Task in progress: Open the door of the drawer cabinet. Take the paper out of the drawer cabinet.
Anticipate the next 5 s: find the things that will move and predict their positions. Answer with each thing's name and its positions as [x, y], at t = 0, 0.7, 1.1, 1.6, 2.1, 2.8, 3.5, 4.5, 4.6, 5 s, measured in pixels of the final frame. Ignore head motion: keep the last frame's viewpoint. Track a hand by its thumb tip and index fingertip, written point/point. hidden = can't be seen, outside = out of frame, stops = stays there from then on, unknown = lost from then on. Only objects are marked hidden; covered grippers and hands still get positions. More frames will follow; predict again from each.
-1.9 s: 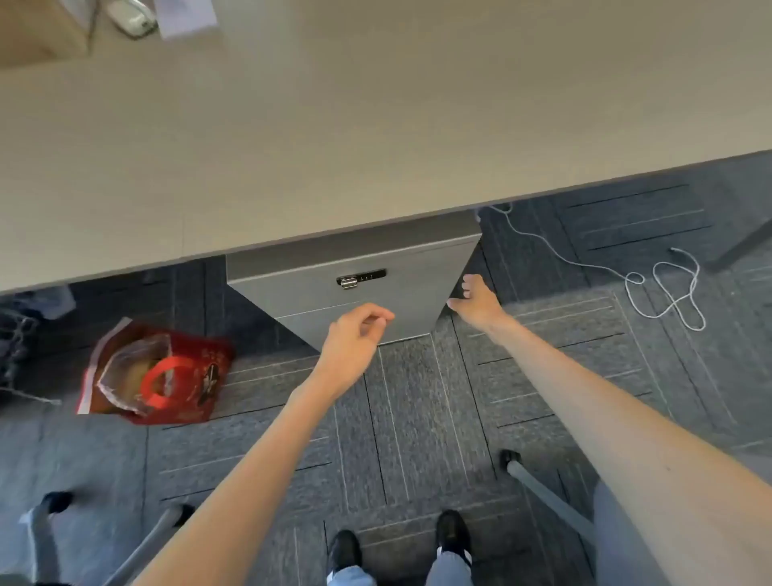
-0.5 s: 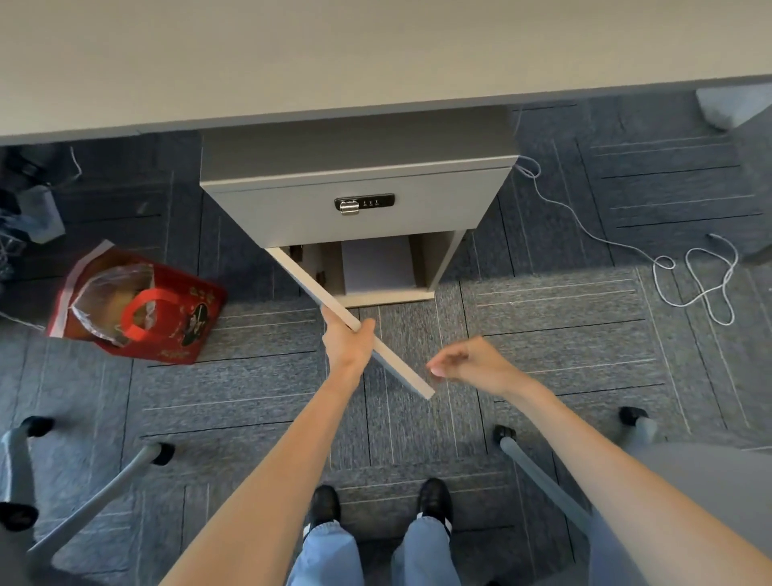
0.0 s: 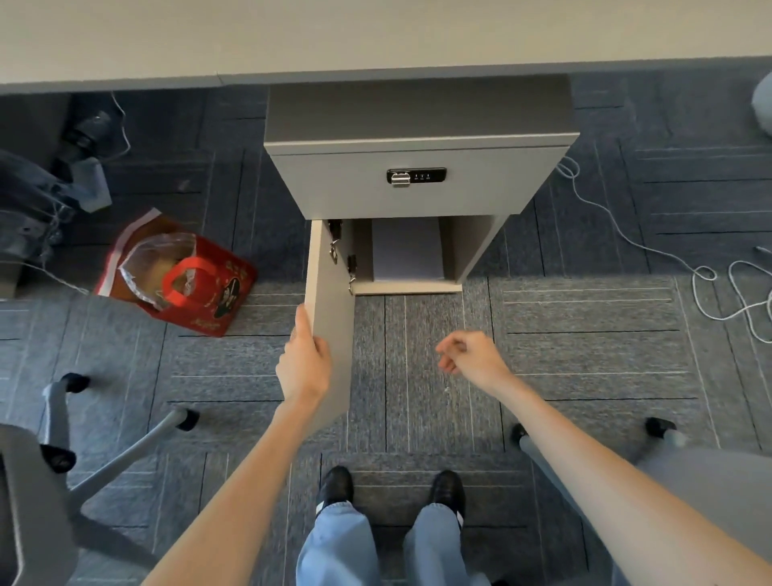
stack of white paper: [407, 248] [407, 248] [407, 248] [407, 248] [406, 255] [408, 259] [418, 275] [598, 333] [676, 311] hidden
left hand: [312, 338]/[297, 308] [373, 296]/[384, 271] [390, 271]/[389, 256] [395, 276]/[382, 270] [379, 262]/[372, 265] [392, 271]/[392, 268] [394, 298]/[385, 298] [458, 324]/[469, 329] [481, 299]/[501, 317] [607, 178]/[590, 187]
right hand: [449, 349]/[437, 353] [445, 316]/[432, 320] [442, 280]/[438, 277] [432, 272]/[433, 274] [429, 258]/[430, 267] [436, 265]/[435, 269] [452, 297]/[447, 300] [632, 416]/[663, 492] [679, 420]/[715, 508] outside

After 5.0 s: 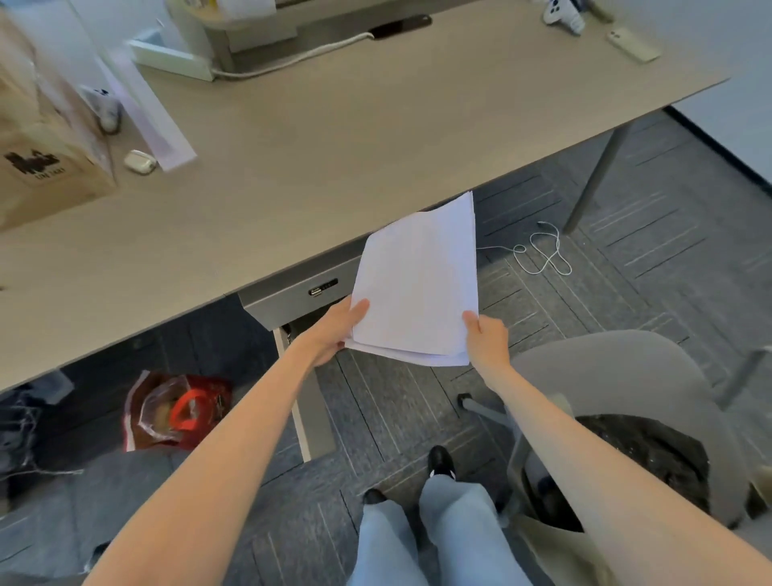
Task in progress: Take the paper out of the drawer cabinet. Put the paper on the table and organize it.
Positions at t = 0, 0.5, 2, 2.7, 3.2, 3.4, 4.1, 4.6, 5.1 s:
stack of white paper: [417, 285] [419, 150] [387, 88] [382, 105] [385, 103] [382, 110] [395, 104] outside [386, 10]
left hand: [372, 301]/[377, 294] [375, 184]/[378, 187] [348, 104]/[346, 126] [342, 124]/[329, 130] [354, 115]/[335, 132] [358, 114]/[331, 136] [372, 109]/[369, 120] [350, 25]/[350, 26] [364, 34]/[352, 14]
right hand: [469, 314]/[479, 337] [470, 185]/[479, 199] [433, 112]/[432, 108] [425, 118]/[434, 113] [415, 107]/[420, 113] [416, 109]/[421, 115] [410, 97]/[417, 104] [403, 14]/[401, 12] [413, 21]/outside

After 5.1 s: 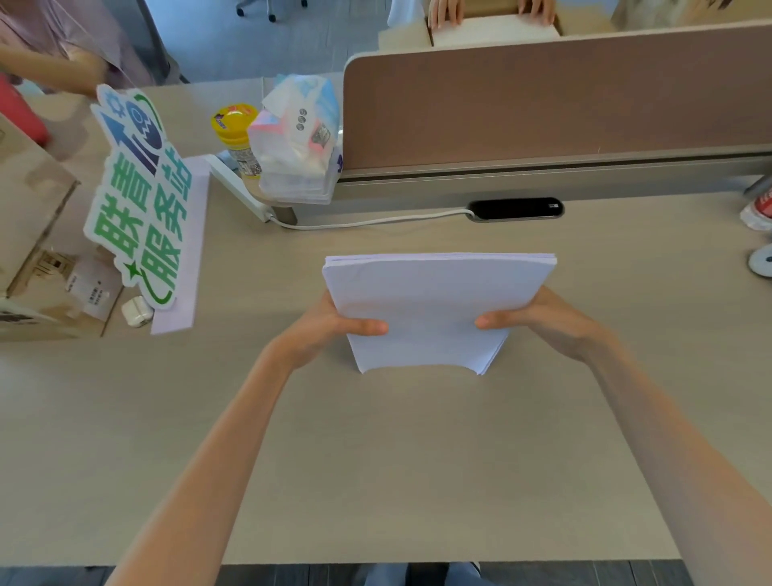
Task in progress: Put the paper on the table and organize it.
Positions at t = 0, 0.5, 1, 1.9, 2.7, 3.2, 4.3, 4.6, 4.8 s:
stack of white paper: [432, 312] [437, 307] [424, 298] [416, 327] [382, 327] [373, 332] [346, 317] stops
left hand: [387, 330]/[389, 285] [397, 311]/[394, 287] [408, 273]/[398, 285] [351, 332]/[353, 313] [320, 304]/[322, 291] [281, 312]/[298, 304] [296, 311]/[288, 309] [286, 330]/[281, 320] [284, 335]/[285, 324]
right hand: [478, 325]/[468, 282] [474, 314]/[473, 293] [456, 279]/[487, 285] [479, 321]/[474, 294] [461, 283]/[454, 290] [444, 314]/[440, 313] [398, 356]/[408, 352] stops

